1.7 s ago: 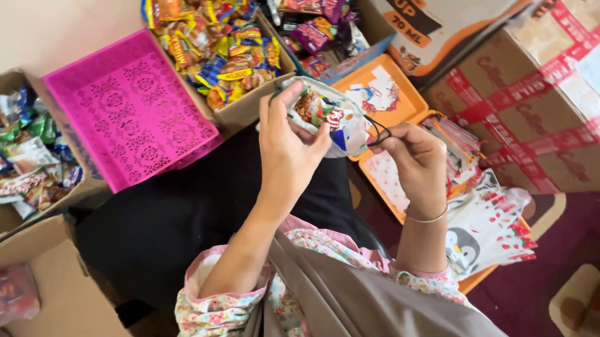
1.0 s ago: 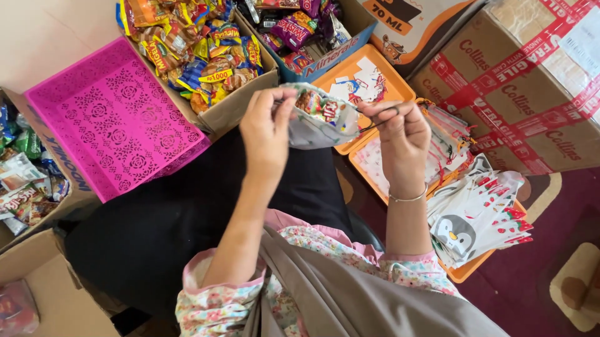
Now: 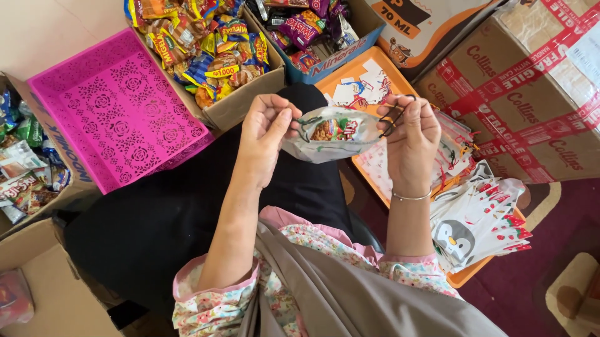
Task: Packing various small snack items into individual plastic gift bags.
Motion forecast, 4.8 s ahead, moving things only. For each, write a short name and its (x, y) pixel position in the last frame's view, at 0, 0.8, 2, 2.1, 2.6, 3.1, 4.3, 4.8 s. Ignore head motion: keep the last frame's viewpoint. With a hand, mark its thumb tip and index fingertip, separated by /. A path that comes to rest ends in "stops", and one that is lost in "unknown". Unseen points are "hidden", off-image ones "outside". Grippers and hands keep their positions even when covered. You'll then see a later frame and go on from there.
gift bag with black drawstring: (330, 135) (327, 127) (330, 137) (326, 139) (321, 130) (319, 121) (329, 149) (332, 155)
left hand: (288, 110)/(285, 108) (287, 111)/(283, 114) (346, 124)/(331, 93) (342, 113)/(327, 98) (332, 97)/(309, 102) (327, 92)/(306, 98) (354, 139)/(341, 119) (351, 139)/(341, 134)
right hand: (416, 103)/(402, 103) (412, 101)/(406, 87) (350, 99)/(356, 97) (365, 84)/(368, 84) (348, 148)/(347, 139) (350, 144)/(350, 136) (359, 121)/(363, 112) (381, 113)/(393, 106)

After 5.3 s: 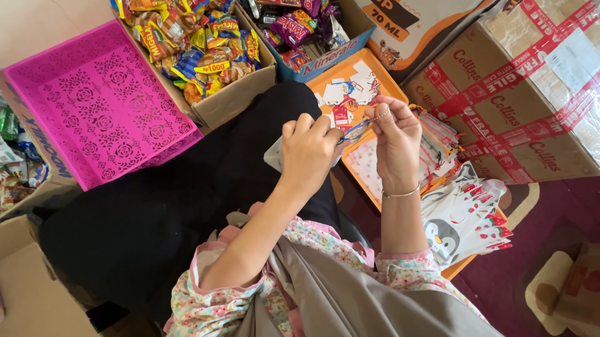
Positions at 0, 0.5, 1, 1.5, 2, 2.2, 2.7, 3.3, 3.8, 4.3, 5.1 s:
gift bag with black drawstring: (279, 155) (322, 141) (313, 144) (316, 145) (326, 158) (325, 162) (325, 168) (329, 161) (330, 154) (323, 151) (326, 145)
blue and white gift tag: (354, 134) (386, 154) (354, 156) (359, 145) (340, 162) (333, 169) (314, 186) (326, 174) (318, 174) (325, 167) (341, 146)
left hand: (350, 140)/(340, 132) (342, 148)/(329, 113) (321, 156)/(307, 116) (316, 124)/(309, 135) (325, 120)/(331, 121) (327, 124)/(333, 125) (332, 129)/(330, 139) (332, 131)/(329, 132) (335, 127)/(337, 129) (312, 118)/(323, 102) (307, 144)/(310, 130)
right hand: (380, 105)/(380, 100) (381, 127)/(389, 101) (340, 141)/(344, 121) (359, 127)/(359, 130) (346, 132)/(345, 129) (340, 132)/(342, 133) (332, 127)/(335, 121) (330, 115)/(327, 110) (364, 122)/(354, 124) (439, 103)/(419, 115) (360, 129)/(356, 112)

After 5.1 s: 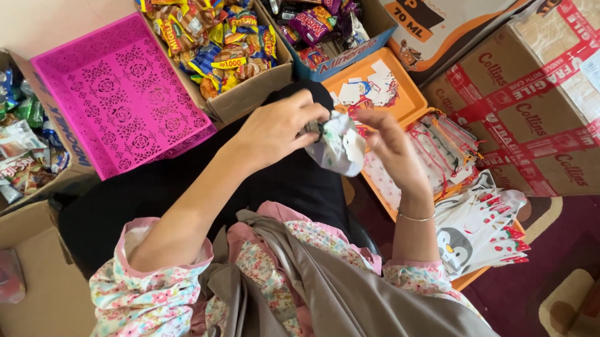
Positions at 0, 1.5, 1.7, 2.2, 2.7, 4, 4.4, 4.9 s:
gift bag with black drawstring: (336, 143) outside outside outside outside hidden hidden hidden
blue and white gift tag: (352, 145) outside outside outside outside hidden hidden hidden
gift bag with red drawstring: (384, 178) (384, 178) (384, 178) (384, 178) (384, 178) (384, 178) (459, 154) (385, 122)
left hand: (317, 142)/(320, 127) outside outside outside outside (173, 192)/(169, 201) (183, 173)/(175, 180) (358, 130)/(340, 102)
right hand: (371, 128)/(368, 110) (295, 69)/(306, 65) (310, 77)/(326, 70) (317, 86)/(336, 74) (311, 80)/(333, 72) (430, 199)/(439, 185) (441, 187)/(441, 186) (398, 148)/(401, 151)

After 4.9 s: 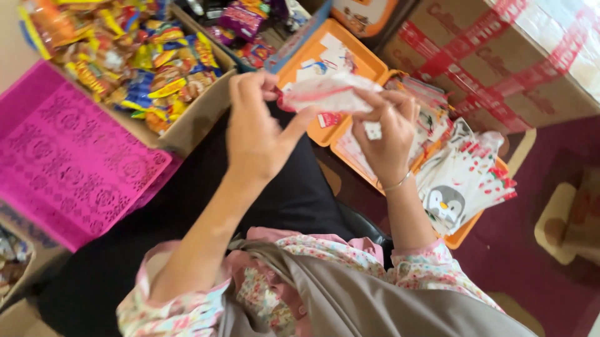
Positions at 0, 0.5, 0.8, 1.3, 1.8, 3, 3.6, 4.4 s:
gift bag with red drawstring: (328, 95) (282, 103) (268, 115) (258, 102) (227, 92) (193, 78) (228, 73) (143, 80)
purple and black snack packet: hidden hidden hidden hidden hidden hidden (258, 16) (150, 90)
left hand: (306, 108)/(276, 85) (265, 113)/(247, 80) (225, 112)/(226, 85) (235, 130)/(246, 138) (202, 111)/(206, 80) (158, 100)/(151, 59) (202, 95)/(202, 64) (180, 112)/(180, 75)
right hand: (357, 112)/(360, 115) (301, 110)/(320, 97) (301, 116)/(307, 109) (296, 118)/(280, 104) (263, 100)/(259, 86) (238, 24)/(227, 16) (270, 20)/(267, 2) (195, 98)/(186, 92)

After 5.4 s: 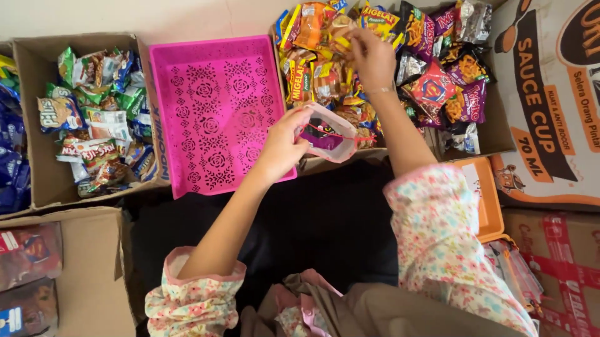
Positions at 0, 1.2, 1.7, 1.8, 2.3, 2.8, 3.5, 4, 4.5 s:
gift bag with red drawstring: (328, 134) (301, 149) (237, 169) (232, 176) (212, 204) (138, 226) (94, 250) (98, 259) (94, 269)
brown and yellow snack packet: (345, 39) (315, 189) (261, 194) (250, 196) (201, 206) (120, 229) (87, 257) (95, 264) (87, 269)
white and orange snack packet: (108, 125) (108, 125) (108, 125) (108, 125) (108, 125) (108, 125) (108, 125) (113, 123) (80, 193)
left hand: (302, 143)/(312, 111) (293, 172)/(316, 135) (257, 198)/(278, 166) (246, 204)/(264, 166) (187, 210)/(186, 176) (91, 231)/(83, 227) (56, 275)/(54, 272) (76, 282)/(63, 271) (71, 292)/(56, 270)
right hand: (353, 43)/(350, 40) (318, 201)/(321, 203) (266, 200)/(250, 191) (259, 204)/(243, 192) (236, 219)/(220, 207) (211, 200)/(203, 198) (115, 176)/(116, 177) (131, 126)/(119, 102) (97, 198)/(100, 180)

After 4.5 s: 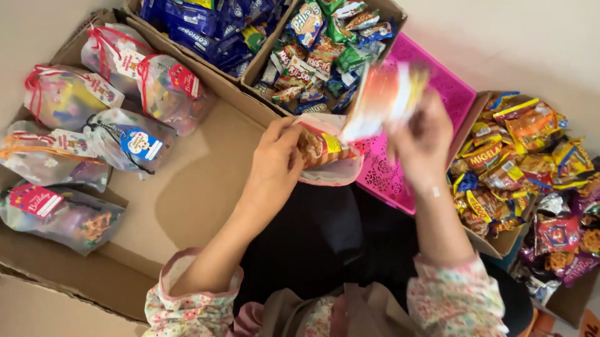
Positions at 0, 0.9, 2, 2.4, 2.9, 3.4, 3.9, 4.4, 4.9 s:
gift bag with red drawstring: (328, 152) (249, 71) (143, 34) (224, 70) (435, 180) (527, 296) outside outside outside
brown and yellow snack packet: (323, 148) (235, 85) (132, 44) (211, 79) hidden hidden hidden hidden hidden
white and orange snack packet: (386, 98) (256, 65) (152, 22) (231, 63) hidden hidden hidden hidden hidden
blue Goriorio cookie packet: hidden hidden hidden (301, 18) (439, 188) (541, 305) outside outside outside
left hand: (297, 154)/(306, 132) (223, 99)/(224, 55) (120, 62)/(97, 3) (198, 92)/(194, 39) (402, 187)/(442, 151) (509, 295)/(580, 302) outside outside/(584, 322) outside
right hand: (385, 110)/(398, 101) (309, 57)/(309, 59) (235, 30)/(238, 27) (326, 38)/(327, 17) (467, 203)/(472, 189) (545, 303)/(590, 322) outside outside outside

